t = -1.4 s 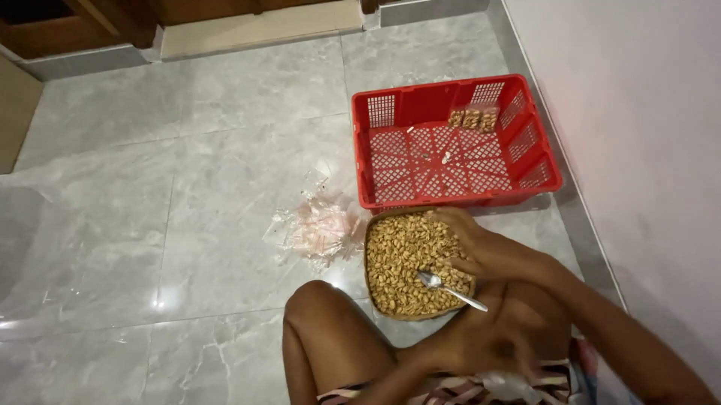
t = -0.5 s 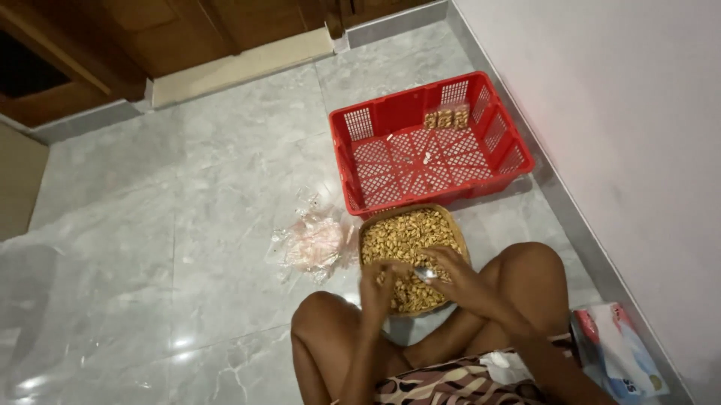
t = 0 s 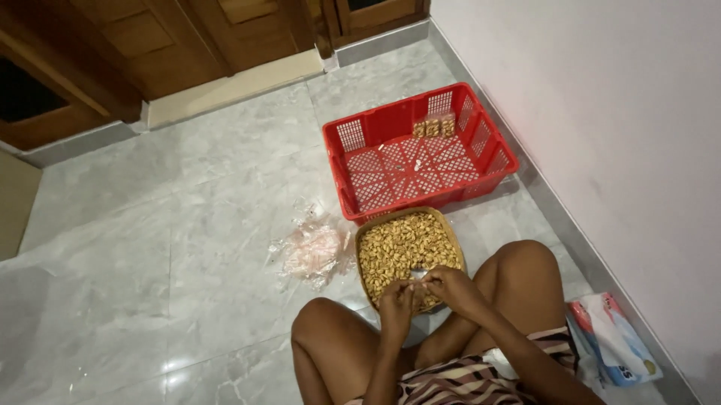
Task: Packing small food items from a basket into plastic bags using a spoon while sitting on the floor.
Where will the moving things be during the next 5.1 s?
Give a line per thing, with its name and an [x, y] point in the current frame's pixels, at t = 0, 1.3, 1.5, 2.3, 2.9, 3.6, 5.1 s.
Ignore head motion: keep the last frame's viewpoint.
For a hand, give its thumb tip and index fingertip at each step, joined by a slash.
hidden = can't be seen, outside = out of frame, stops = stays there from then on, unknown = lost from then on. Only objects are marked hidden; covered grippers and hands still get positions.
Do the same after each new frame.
metal spoon: [426, 276] [426, 276] [426, 276] [426, 276] [426, 276] [426, 276] [433, 263]
small clear plastic bag: [416, 288] [409, 278] [410, 286] [407, 289] [405, 281] [409, 286] [387, 282]
left hand: [410, 284]/[413, 281] [406, 285]/[409, 282] [408, 286]/[410, 287] [403, 290]/[404, 291] [398, 281]/[391, 272] [416, 291]/[405, 268] [402, 280]/[387, 262]
right hand: [426, 282]/[422, 283] [412, 288]/[412, 284] [415, 285]/[416, 283] [414, 286]/[412, 288] [416, 286]/[414, 283] [416, 289]/[416, 286] [445, 274]/[444, 272]

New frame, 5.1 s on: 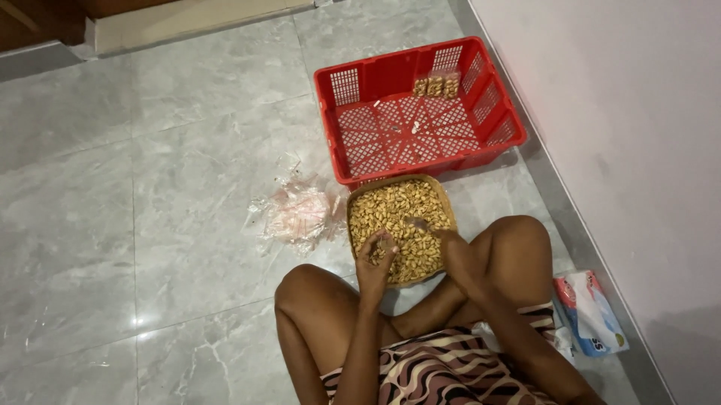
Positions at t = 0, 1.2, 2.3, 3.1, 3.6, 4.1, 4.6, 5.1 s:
metal spoon: [433, 232] [414, 237] hidden [441, 235] [423, 257] [430, 243] [416, 233] [426, 229]
small clear plastic bag: [382, 249] [385, 250] [389, 257] [386, 253] [384, 252] [386, 254] [386, 251] [396, 256]
left hand: [397, 247]/[382, 228] [399, 250]/[384, 233] [405, 254]/[397, 236] [400, 249]/[390, 232] [398, 249]/[388, 229] [402, 250]/[387, 230] [399, 249]/[386, 231] [408, 254]/[400, 237]
right hand: [440, 243]/[438, 240] [430, 244]/[424, 237] [405, 248]/[401, 239] [444, 221]/[436, 224] [430, 264]/[433, 269] [432, 247]/[433, 249] [426, 245]/[421, 236] [410, 245]/[403, 239]

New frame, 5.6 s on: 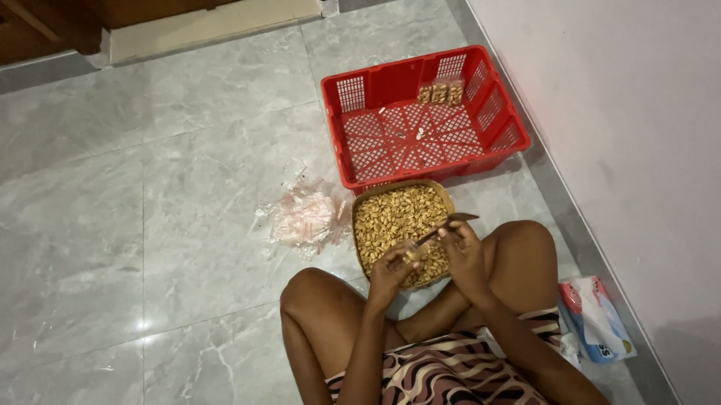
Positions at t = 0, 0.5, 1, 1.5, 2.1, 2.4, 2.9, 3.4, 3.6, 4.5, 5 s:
metal spoon: [442, 227] [444, 229] [469, 221] [435, 260] [438, 245] [439, 237] [434, 239] [425, 243] [425, 242] [434, 250] [434, 250]
small clear plastic bag: [410, 255] [406, 252] [406, 248] [395, 255] [396, 254] [396, 255] [394, 252] [394, 251] [394, 251] [401, 257] [408, 259]
left hand: [421, 263]/[412, 246] [420, 261]/[408, 243] [406, 251]/[405, 240] [386, 243]/[394, 244] [415, 258]/[396, 232] [414, 257]/[396, 231] [410, 253]/[392, 230] [409, 253]/[391, 233] [407, 252]/[391, 234] [412, 258]/[390, 234] [406, 253]/[405, 252]
right hand: [440, 229]/[442, 226] [439, 231]/[440, 226] [459, 221]/[455, 219] [440, 265]/[437, 264] [440, 250]/[441, 245] [443, 244]/[442, 237] [441, 246]/[438, 240] [436, 250]/[429, 242] [437, 248]/[431, 241] [410, 259]/[410, 246] [411, 254]/[412, 246]

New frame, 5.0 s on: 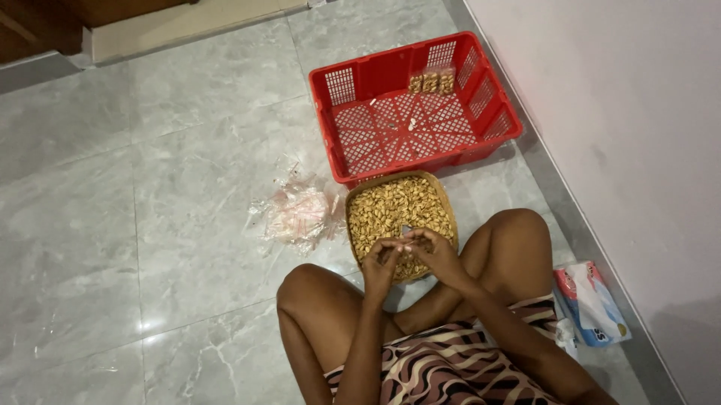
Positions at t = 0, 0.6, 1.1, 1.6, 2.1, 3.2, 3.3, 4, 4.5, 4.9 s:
small clear plastic bag: [402, 251] [405, 253] [405, 253] [403, 254] [403, 253] [408, 238] [407, 237] [411, 243] [410, 248] [408, 250]

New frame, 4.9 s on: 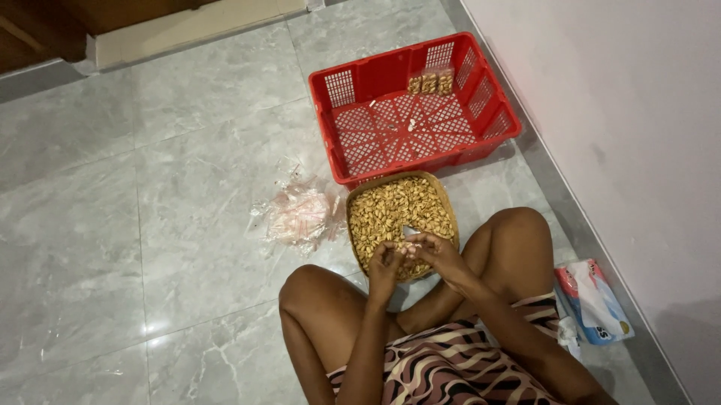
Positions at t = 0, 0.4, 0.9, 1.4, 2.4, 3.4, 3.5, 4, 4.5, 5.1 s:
left hand: [405, 248]/[401, 247] [401, 245]/[399, 249] [393, 244]/[394, 250] [390, 243]/[391, 248] [401, 247]/[392, 234] [394, 247]/[398, 242] [399, 252]/[396, 240] [398, 247]/[396, 245] stops
right hand: [408, 250]/[407, 236] [407, 251]/[407, 250] [403, 253]/[406, 258] [407, 248]/[408, 251] [411, 240]/[412, 244] [411, 252]/[408, 248] [416, 243]/[408, 237] [406, 245]/[409, 247] stops

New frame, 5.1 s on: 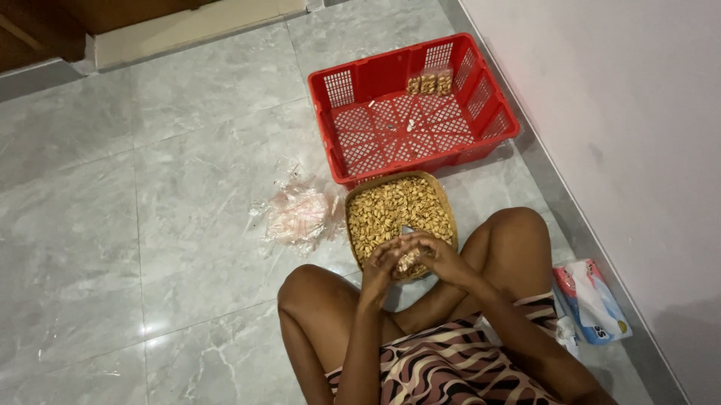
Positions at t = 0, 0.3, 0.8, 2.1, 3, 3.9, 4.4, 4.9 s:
right hand: [413, 258]/[405, 246] [407, 254]/[405, 235] [406, 250]/[408, 244] [408, 248]/[409, 244] [419, 244]/[414, 231] [414, 245]/[411, 238] [408, 250]/[410, 244] [412, 251]/[412, 246]

